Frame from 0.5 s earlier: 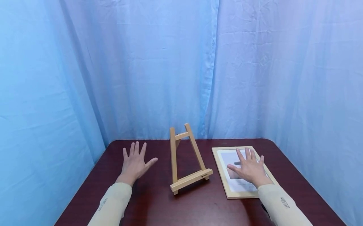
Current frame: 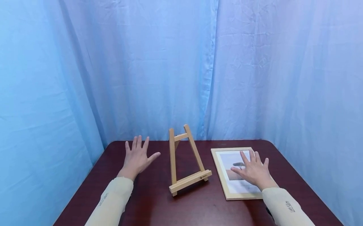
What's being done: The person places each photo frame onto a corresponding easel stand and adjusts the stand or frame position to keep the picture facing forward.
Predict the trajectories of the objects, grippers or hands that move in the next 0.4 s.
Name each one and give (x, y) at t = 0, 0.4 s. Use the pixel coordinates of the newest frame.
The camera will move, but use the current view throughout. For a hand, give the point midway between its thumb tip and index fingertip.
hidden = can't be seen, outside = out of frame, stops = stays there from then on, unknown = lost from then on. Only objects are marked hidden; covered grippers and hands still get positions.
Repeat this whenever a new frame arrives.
left hand: (157, 144) (162, 139)

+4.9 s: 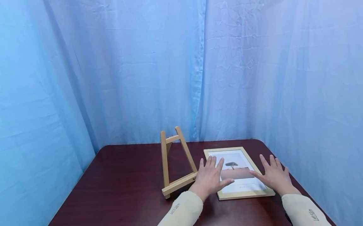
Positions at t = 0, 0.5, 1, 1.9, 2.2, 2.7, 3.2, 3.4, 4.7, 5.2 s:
left hand: (231, 168) (232, 171) (232, 175) (226, 178) (224, 179) (223, 182) (223, 185) (223, 186) (221, 188) (222, 183)

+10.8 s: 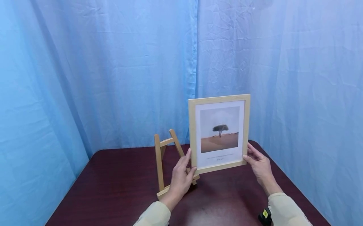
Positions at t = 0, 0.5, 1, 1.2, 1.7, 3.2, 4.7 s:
wooden photo frame with tree picture: (220, 134) (215, 135) (215, 136) (213, 136) (216, 135) (203, 135) (187, 139)
left hand: (197, 157) (193, 159) (194, 161) (192, 162) (195, 161) (184, 162) (169, 167)
right hand: (247, 148) (242, 148) (240, 148) (238, 147) (241, 145) (231, 145) (216, 148)

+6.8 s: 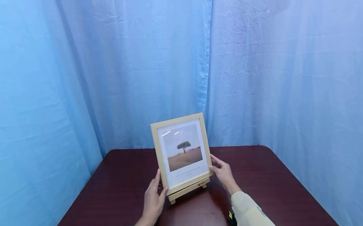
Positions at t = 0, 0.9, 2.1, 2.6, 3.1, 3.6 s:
left hand: (167, 177) (166, 179) (164, 173) (164, 170) (164, 168) (164, 166)

